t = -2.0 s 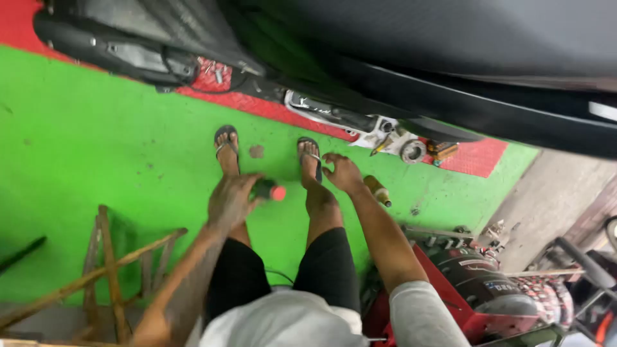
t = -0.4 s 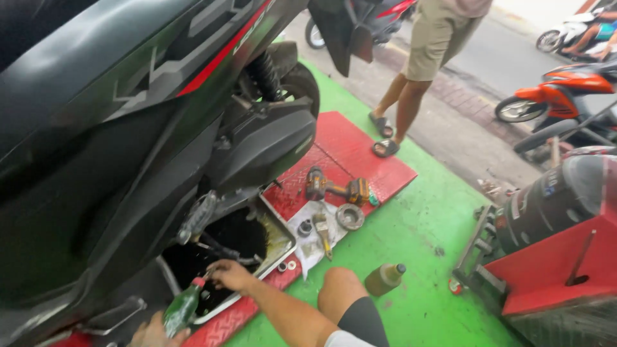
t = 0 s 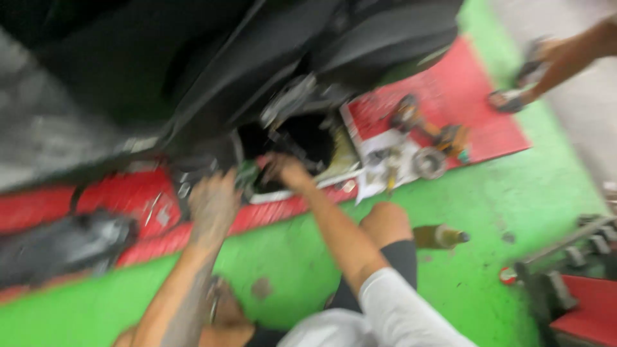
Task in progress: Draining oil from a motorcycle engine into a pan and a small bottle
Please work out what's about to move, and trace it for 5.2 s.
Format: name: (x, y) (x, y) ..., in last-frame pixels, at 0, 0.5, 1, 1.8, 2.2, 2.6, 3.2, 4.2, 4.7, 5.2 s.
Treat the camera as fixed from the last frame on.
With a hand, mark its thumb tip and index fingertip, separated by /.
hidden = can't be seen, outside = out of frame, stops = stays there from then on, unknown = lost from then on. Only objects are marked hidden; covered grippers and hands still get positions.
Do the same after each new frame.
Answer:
green plastic bottle with red cap: (246, 174) (247, 177) (246, 176) (251, 185) (246, 190) (247, 184) (241, 180) (242, 184) (249, 178) (249, 176)
left hand: (240, 193)/(234, 171) (238, 198)/(235, 175) (242, 198)/(234, 176) (246, 204)/(236, 183) (243, 206)/(233, 185) (240, 204)/(233, 181) (234, 202)/(228, 181) (236, 207)/(232, 185) (242, 200)/(239, 178) (242, 199)/(239, 176)
right hand: (269, 169)/(262, 160) (266, 165)/(260, 157) (264, 159)/(264, 158) (256, 171)/(251, 166) (254, 165)/(248, 161) (255, 162)/(250, 167) (252, 177)/(247, 165) (268, 172)/(262, 163) (270, 168)/(269, 159) (268, 162)/(265, 156)

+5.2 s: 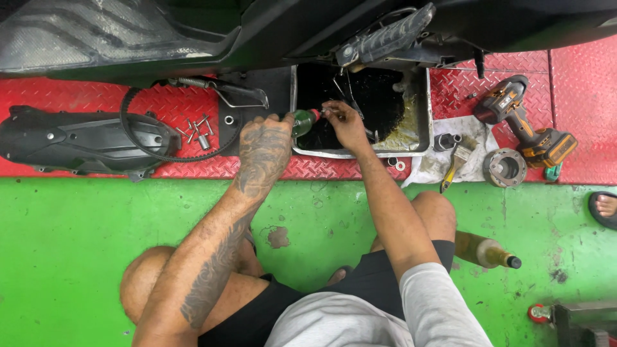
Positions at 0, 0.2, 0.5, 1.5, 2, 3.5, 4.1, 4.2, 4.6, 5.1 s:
left hand: (287, 144)/(291, 119) (281, 141)/(288, 117) (280, 136)/(291, 118) (275, 131)/(286, 113) (275, 137)/(283, 116) (282, 140)/(281, 114) stops
right hand: (323, 113)/(321, 105) (325, 106)/(322, 112) (325, 102)/(321, 117) (318, 115)/(315, 102) (316, 118)/(316, 101) (313, 114)/(317, 101) (311, 111)/(310, 100) stops

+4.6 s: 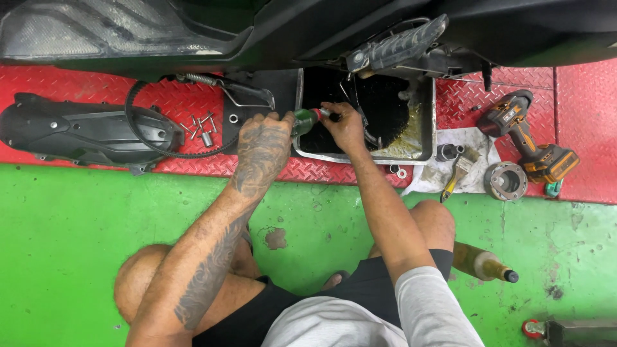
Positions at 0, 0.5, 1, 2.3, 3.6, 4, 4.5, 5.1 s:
small metal drain plug: (328, 114) (328, 113) (327, 111) (325, 101) (324, 109) (327, 110) stops
right hand: (320, 117)/(321, 104) (320, 118)/(318, 102) (330, 107)/(319, 101) (315, 113)/(323, 92) (319, 118)/(321, 96) (317, 119)/(319, 101) (316, 117)/(319, 98) (320, 117)/(323, 93)

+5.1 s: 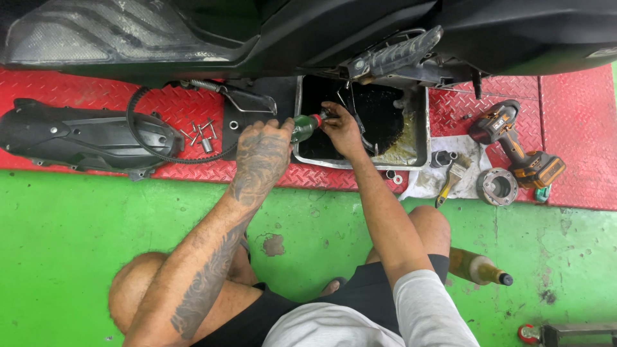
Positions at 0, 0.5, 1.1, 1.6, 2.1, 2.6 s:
green plastic bottle with red cap: (302, 128) (298, 125) (297, 126) (297, 126) (295, 132) (283, 141)
left hand: (287, 148)/(290, 123) (284, 148)/(284, 121) (285, 147)/(285, 120) (289, 146)/(285, 121) (284, 154)/(285, 130) (276, 159)/(267, 131)

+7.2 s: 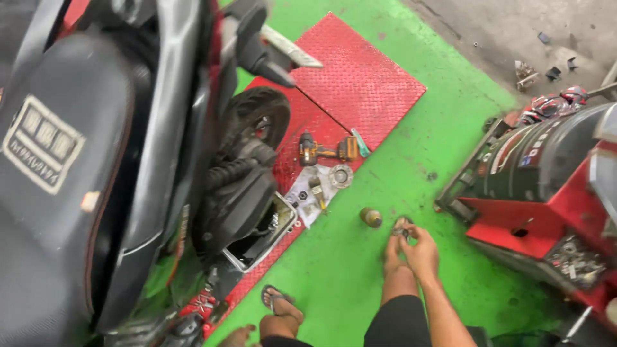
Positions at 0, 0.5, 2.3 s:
small metal drain plug: (404, 232) (527, 116) hidden
left hand: (260, 321)/(257, 330) (344, 138)/(330, 130) outside/(131, 8)
right hand: (401, 238)/(403, 228) (528, 123)/(536, 108) outside

